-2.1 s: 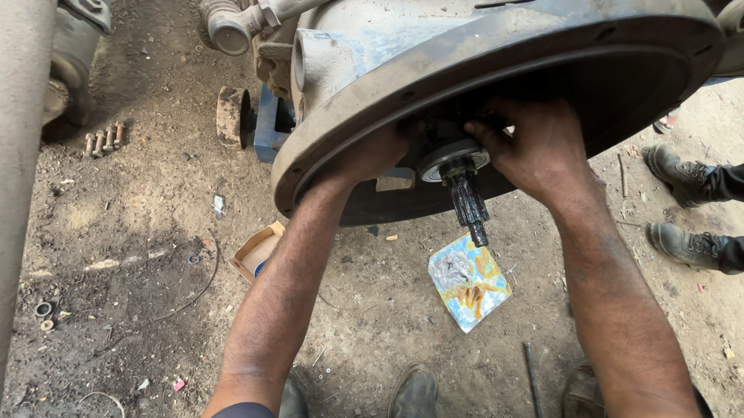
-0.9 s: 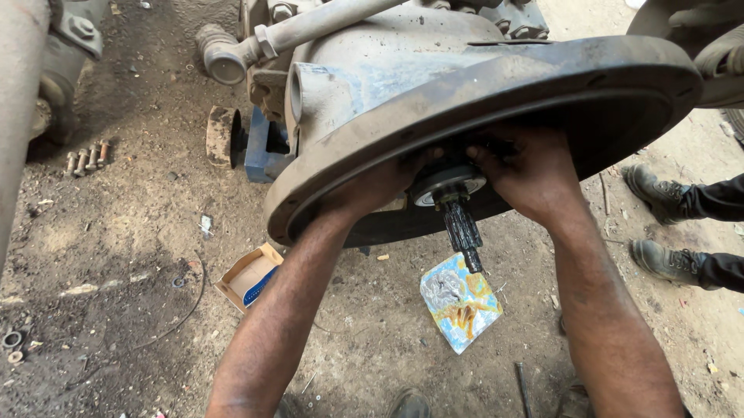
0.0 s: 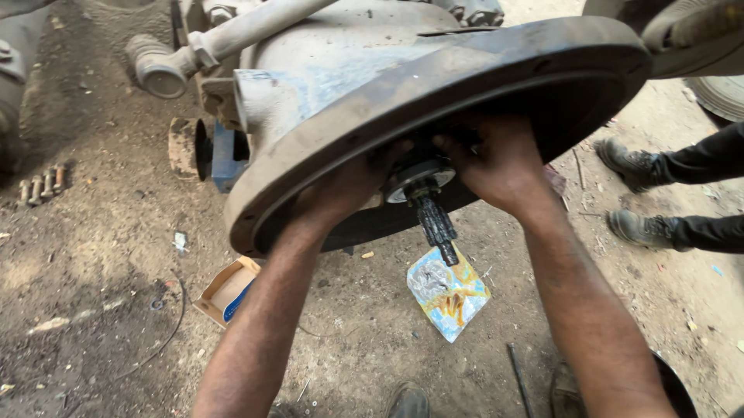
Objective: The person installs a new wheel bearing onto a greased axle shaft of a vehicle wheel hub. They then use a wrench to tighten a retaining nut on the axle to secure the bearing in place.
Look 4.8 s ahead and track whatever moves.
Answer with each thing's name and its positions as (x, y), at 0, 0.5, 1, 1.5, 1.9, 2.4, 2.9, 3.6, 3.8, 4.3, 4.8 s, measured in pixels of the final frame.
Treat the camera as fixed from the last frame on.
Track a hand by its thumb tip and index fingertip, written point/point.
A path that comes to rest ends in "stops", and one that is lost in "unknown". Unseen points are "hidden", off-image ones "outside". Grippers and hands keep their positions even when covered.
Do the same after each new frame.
dark metal clutch release fork: (418, 146) (421, 143) (416, 144) (411, 143) (409, 142) (404, 145) (401, 147) (399, 146) (399, 147) (401, 146) (411, 145)
left hand: (408, 143)/(395, 133) (409, 151)/(390, 126) (406, 155)/(390, 129) (403, 155)/(392, 129) (403, 157)/(388, 132) (386, 145)/(380, 128) (380, 149)/(372, 132) (382, 151)/(372, 133) (388, 155)/(376, 131) (391, 159)/(379, 134) (402, 161)/(383, 129)
right hand: (440, 143)/(444, 128) (441, 145)/(442, 128) (436, 144)/(437, 129) (431, 144)/(440, 126) (429, 143)/(440, 125) (424, 141)/(440, 127) (433, 149)/(435, 130) (424, 146)/(434, 130) (420, 145)/(435, 127) (418, 144)/(434, 126) (436, 146)/(437, 127)

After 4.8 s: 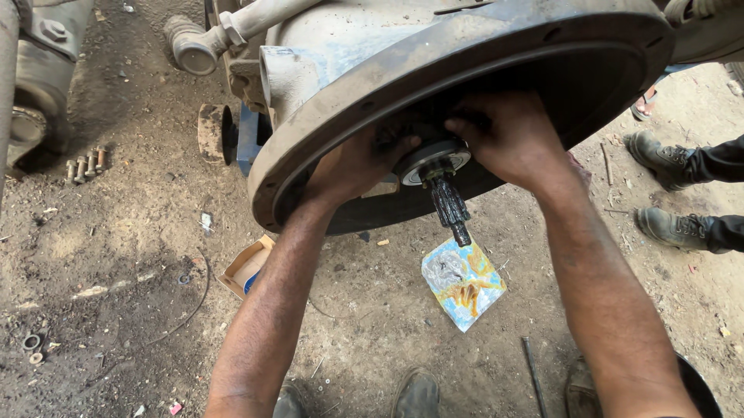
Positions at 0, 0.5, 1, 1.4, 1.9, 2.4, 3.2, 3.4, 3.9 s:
dark metal clutch release fork: (427, 128) (422, 125) (419, 125) (417, 126) (433, 113) (458, 99) (432, 102) stops
left hand: (417, 143)/(400, 113) (417, 141)/(404, 110) (407, 135)/(400, 110) (416, 141)/(406, 116) (407, 111)/(403, 90) (449, 93)/(434, 64) (402, 102)/(393, 87) (400, 100)/(397, 80) (403, 109)/(404, 90)
right hand: (451, 128)/(452, 109) (442, 128)/(453, 109) (436, 123)/(452, 108) (436, 125)/(447, 113) (471, 92)/(476, 79) (485, 75)/(486, 63) (471, 79)/(470, 81) (466, 94)/(472, 92) (470, 98)/(472, 95)

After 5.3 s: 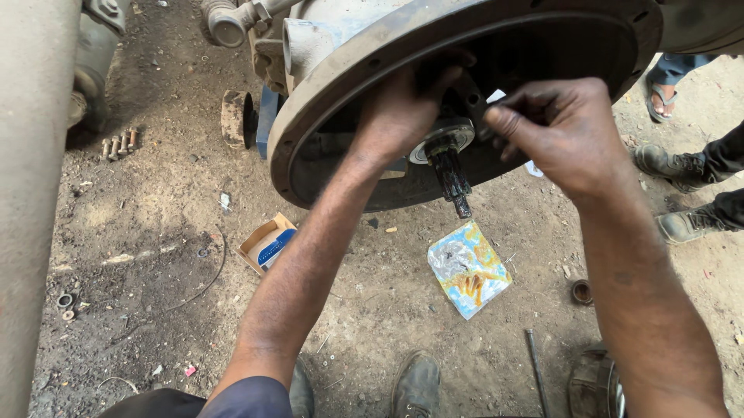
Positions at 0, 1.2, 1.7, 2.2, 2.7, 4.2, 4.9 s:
dark metal clutch release fork: (463, 88) (448, 95) (449, 92) (448, 102) (443, 106) (436, 108) (434, 107)
left hand: (455, 75)/(453, 66) (439, 90)/(426, 66) (444, 86)/(431, 60) (431, 104)/(423, 85) (429, 121)/(427, 94) stops
right hand: (488, 114)/(487, 117) (478, 89)/(481, 90) (480, 90)/(482, 86) (475, 101)/(476, 96) (478, 101)/(478, 95) (460, 105)/(461, 94) (456, 108)/(458, 95)

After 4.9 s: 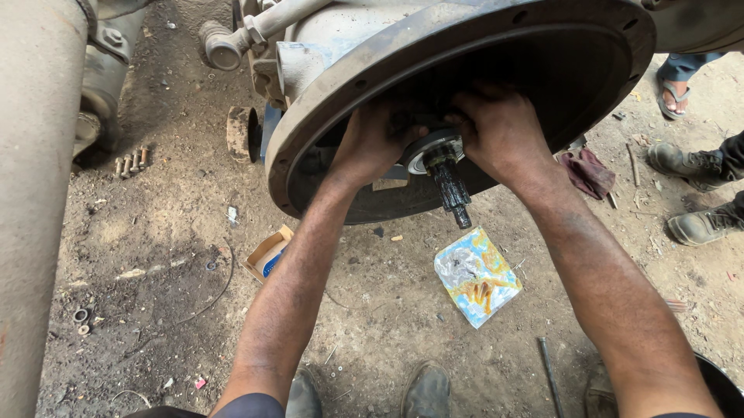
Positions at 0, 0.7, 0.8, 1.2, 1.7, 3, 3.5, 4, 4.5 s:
right hand: (452, 118)/(453, 106) (442, 114)/(458, 104) (438, 114)/(458, 105) (431, 112)/(443, 84) (452, 119)/(453, 103) (439, 115)/(454, 105) (455, 122)/(455, 104) (448, 121)/(452, 102) (442, 117)/(454, 102)

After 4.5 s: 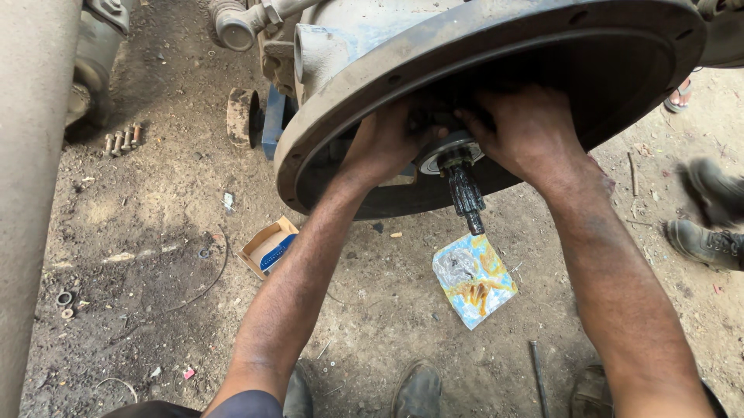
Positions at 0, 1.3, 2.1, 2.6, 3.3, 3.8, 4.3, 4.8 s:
left hand: (446, 132)/(438, 109) (446, 131)/(441, 109) (446, 132)/(440, 107) (446, 130)/(439, 108) (406, 116)/(411, 102) (391, 140)/(397, 117) (405, 129)/(405, 111) (409, 131)/(405, 116)
right hand: (461, 116)/(474, 102) (469, 120)/(475, 102) (467, 116)/(473, 94) (459, 116)/(475, 100) (457, 116)/(471, 101) (465, 121)/(471, 107) (463, 122)/(470, 100) (483, 98)/(489, 84)

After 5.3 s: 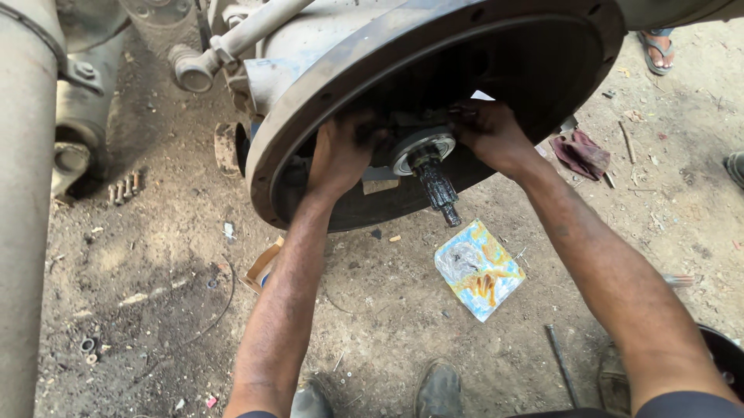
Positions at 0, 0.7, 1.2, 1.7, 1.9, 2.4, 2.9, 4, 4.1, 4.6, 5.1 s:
dark metal clutch release fork: (414, 118) (424, 130) (397, 162) (348, 223) (403, 363) (271, 239) hidden hidden hidden hidden hidden
left hand: (383, 133)/(368, 113) (386, 144)/(377, 134) (432, 173)/(424, 161) (385, 220)/(369, 210) (413, 351)/(412, 350) (323, 278)/(324, 267) (310, 251)/(308, 232) (489, 368)/(491, 351) (488, 368)/(490, 351) (486, 366)/(487, 351) (492, 368)/(493, 352)
right hand: (453, 131)/(445, 115) (465, 138)/(454, 118) (495, 302)/(510, 284) (496, 409)/(513, 389) (487, 413)/(503, 389) (466, 368)/(477, 346) (638, 397)/(714, 405) outside outside outside outside

